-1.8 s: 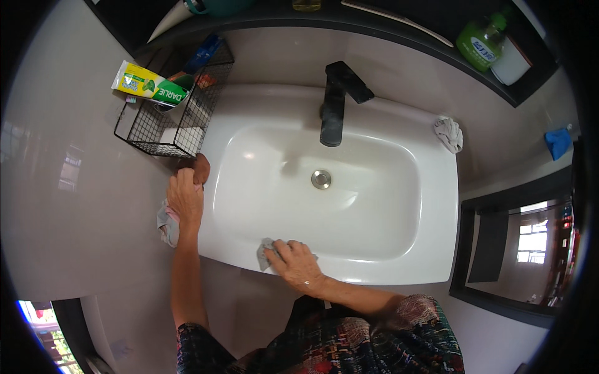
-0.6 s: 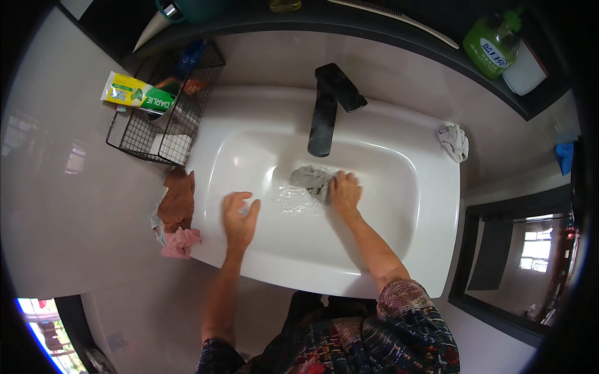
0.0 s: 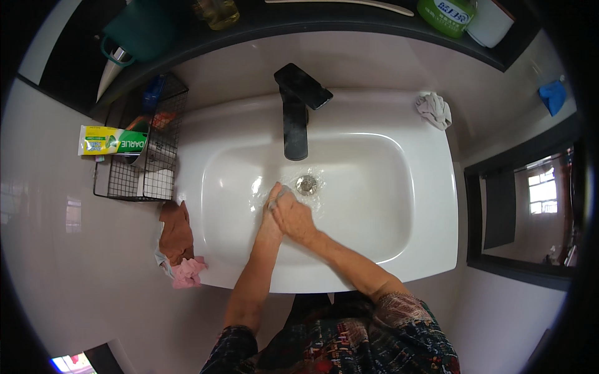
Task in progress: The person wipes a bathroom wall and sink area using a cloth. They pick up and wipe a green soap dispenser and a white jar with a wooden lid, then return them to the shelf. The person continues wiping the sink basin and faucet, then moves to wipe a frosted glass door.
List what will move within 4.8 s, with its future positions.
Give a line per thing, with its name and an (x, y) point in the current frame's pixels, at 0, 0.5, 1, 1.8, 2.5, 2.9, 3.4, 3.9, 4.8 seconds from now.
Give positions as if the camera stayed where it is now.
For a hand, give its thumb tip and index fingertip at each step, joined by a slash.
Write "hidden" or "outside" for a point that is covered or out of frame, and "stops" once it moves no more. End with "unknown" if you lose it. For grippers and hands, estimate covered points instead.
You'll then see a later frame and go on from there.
gray wiping cloth: (280, 195) (283, 186) (297, 188) (293, 188) (281, 190) (298, 201) (298, 197) (304, 201) (319, 223)
left hand: (275, 184)/(288, 188) (276, 183)/(285, 186) (284, 184)/(283, 184) (280, 176)/(289, 185) (276, 174)/(291, 170) (300, 182)/(309, 181) (315, 206)/(309, 204) (319, 215)/(315, 213) (330, 239)/(318, 234)
right hand: (274, 208)/(279, 202) (289, 186)/(290, 179) (323, 173)/(325, 167) (310, 164)/(314, 163) (274, 178)/(281, 174) (294, 182)/(288, 167) (294, 170)/(288, 171) (300, 178)/(299, 177) (324, 219)/(324, 215)

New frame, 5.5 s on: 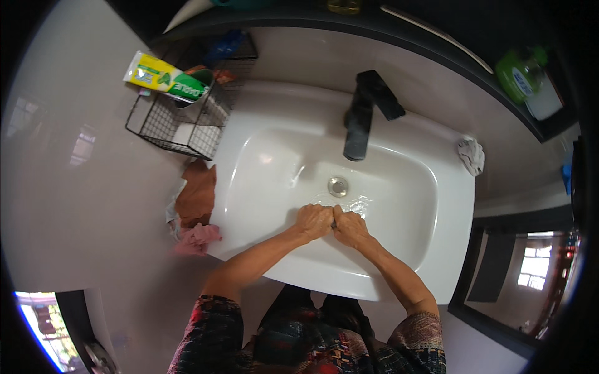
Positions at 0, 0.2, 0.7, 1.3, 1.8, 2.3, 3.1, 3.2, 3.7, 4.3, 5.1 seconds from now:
gray wiping cloth: (333, 222) (330, 218) (307, 227) (305, 223) (303, 215) (317, 235) (379, 245) (381, 246) (384, 258) (436, 259) (418, 176)
left hand: (326, 222)/(324, 219) (323, 218)/(322, 214) (291, 227)/(290, 227) (295, 222)/(291, 223) (308, 226)/(291, 215) (320, 242)/(314, 225) (373, 238)/(373, 227) (372, 237)/(372, 226) (369, 224)/(368, 218) (367, 261)/(368, 254) (353, 272)/(351, 265)
right hand: (335, 225)/(338, 217) (329, 223)/(332, 215) (347, 192)/(344, 181) (344, 195)/(342, 184) (353, 211)/(351, 207) (326, 239)/(323, 224) (388, 250)/(393, 239) (392, 252)/(398, 242) (410, 267)/(422, 256) (419, 265)/(434, 245) (413, 175)/(413, 154)

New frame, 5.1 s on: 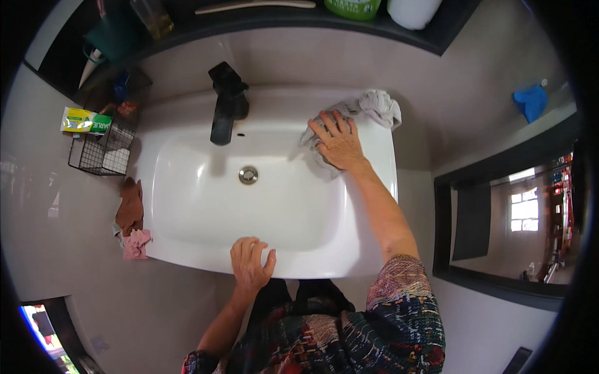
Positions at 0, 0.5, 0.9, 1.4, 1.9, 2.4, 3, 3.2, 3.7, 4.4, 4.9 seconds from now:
gray wiping cloth: (326, 145) (349, 221) (294, 245) (175, 235) (221, 249) (223, 248) (214, 249) (240, 259) (288, 249) (371, 203) (380, 143)
bunch of brown and pink cloths: (132, 218) (132, 218) (132, 218) (132, 218) (133, 212) (147, 220) (149, 230) (171, 260) (192, 246) (265, 262) (267, 262)
left hand: (272, 252)/(265, 245) (277, 255)/(269, 243) (266, 275)/(250, 253) (200, 275)/(184, 263) (159, 241)/(131, 227) (163, 239)/(162, 236) (154, 244)/(145, 249) (167, 260)/(152, 264) (200, 248)/(188, 238) (285, 265)/(288, 261) (290, 258)/(292, 257)
right hand: (321, 145)/(314, 125) (342, 225)/(340, 204) (285, 264)/(280, 244) (175, 252)/(166, 240) (228, 270)/(215, 263) (229, 270)/(216, 261) (221, 271)/(210, 263) (240, 259)/(237, 246) (286, 260)/(280, 253) (375, 180)/(370, 171) (381, 120)/(388, 109)

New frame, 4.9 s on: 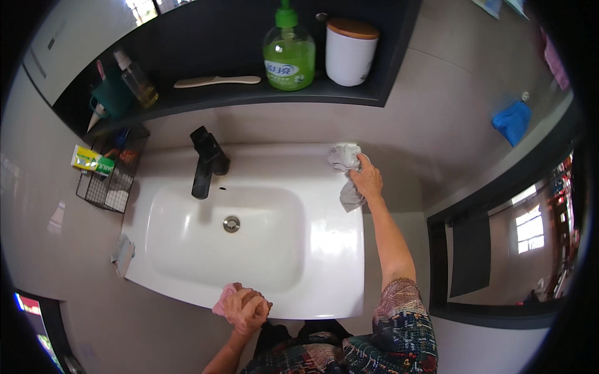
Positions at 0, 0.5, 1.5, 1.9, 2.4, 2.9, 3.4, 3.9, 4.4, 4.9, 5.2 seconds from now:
gray wiping cloth: (352, 194) (297, 184) (305, 293) (339, 262) (234, 289) (152, 270) (171, 277) (262, 296) (335, 278) (340, 296) (391, 295)
bunch of brown and pink cloths: (239, 301) (239, 301) (242, 311) (243, 349) (242, 362) (233, 373) (236, 373) (258, 364) (306, 357) (350, 339) (385, 316)
crumpled off-white cloth: (344, 157) (303, 155) (309, 162) stops
left hand: (261, 300)/(260, 299) (258, 300)/(258, 298) (261, 310)/(259, 308) (266, 345)/(263, 339) (265, 354)/(258, 348) (252, 363)/(244, 359) (254, 364)/(249, 360) (278, 360)/(273, 354) (323, 353)/(320, 347) (372, 337)/(366, 332) (398, 319)/(397, 312)
right hand: (352, 171)/(359, 159) (300, 160)/(304, 148) (312, 310)/(301, 299) (337, 275)/(332, 256) (239, 305)/(221, 293) (163, 285)/(147, 283) (181, 291)/(164, 288) (271, 307)/(249, 305) (320, 302)/(324, 283) (329, 300)/(339, 277) (396, 285)/(387, 278)

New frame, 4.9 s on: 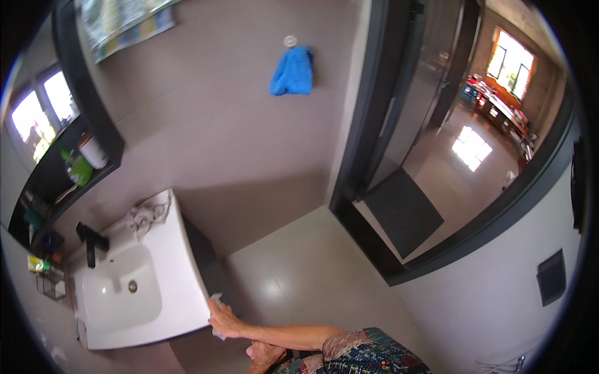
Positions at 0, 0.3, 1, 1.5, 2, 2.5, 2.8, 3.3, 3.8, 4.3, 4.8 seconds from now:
gray wiping cloth: (219, 315) (251, 298) (361, 164) (376, 58) (379, 111) (390, 86) (415, 56) (420, 74) (422, 59) (430, 74) (426, 65)
bunch of brown and pink cloths: (257, 352) (278, 321) (319, 238) (341, 187) (348, 177) (352, 193) (365, 181) (392, 116) (399, 118) (402, 127) (397, 137)
left hand: (285, 343)/(278, 340) (303, 317)/(298, 312) (330, 239)/(328, 233) (348, 185)/(345, 182) (357, 177)/(352, 175) (360, 198)/(357, 195) (372, 187)/(370, 182) (400, 115)/(378, 105) (401, 116)/(393, 111) (404, 125)/(395, 122) (392, 126)/(382, 126)
right hand: (209, 321)/(209, 300) (246, 288)/(241, 285) (364, 157)/(362, 152) (375, 62)/(384, 49) (379, 109)/(387, 100) (390, 91)/(397, 79) (409, 64)/(418, 53) (418, 77)/(427, 71) (418, 65)/(422, 58) (431, 78)/(436, 71) (423, 66)/(428, 60)

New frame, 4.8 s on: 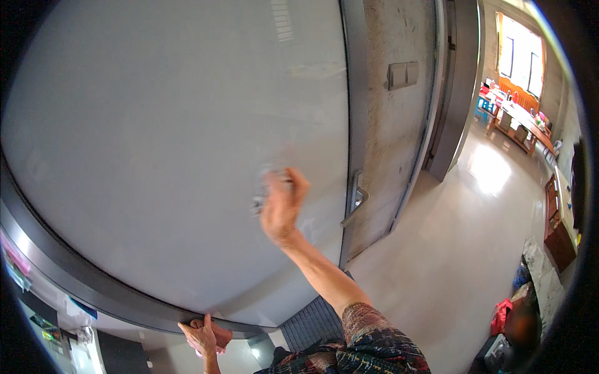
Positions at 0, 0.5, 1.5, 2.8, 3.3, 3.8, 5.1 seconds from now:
gray wiping cloth: (270, 189) (345, 134) (337, 99) (125, 198) (168, 303) (191, 133) (189, 273)
bunch of brown and pink cloths: (212, 334) (213, 333) (217, 334) (220, 334) (222, 332) (222, 332) (293, 366)
left hand: (207, 317)/(184, 320) (208, 314)/(185, 320) (212, 314)/(191, 321) (217, 317)/(190, 317) (218, 316)/(191, 317) (214, 318)/(185, 321) (292, 352)/(280, 355)
right hand: (270, 186)/(274, 172) (345, 141)/(358, 121) (338, 112)/(353, 82) (125, 201)/(102, 199) (182, 310)/(171, 312) (192, 139)/(167, 117) (199, 266)/(181, 273)

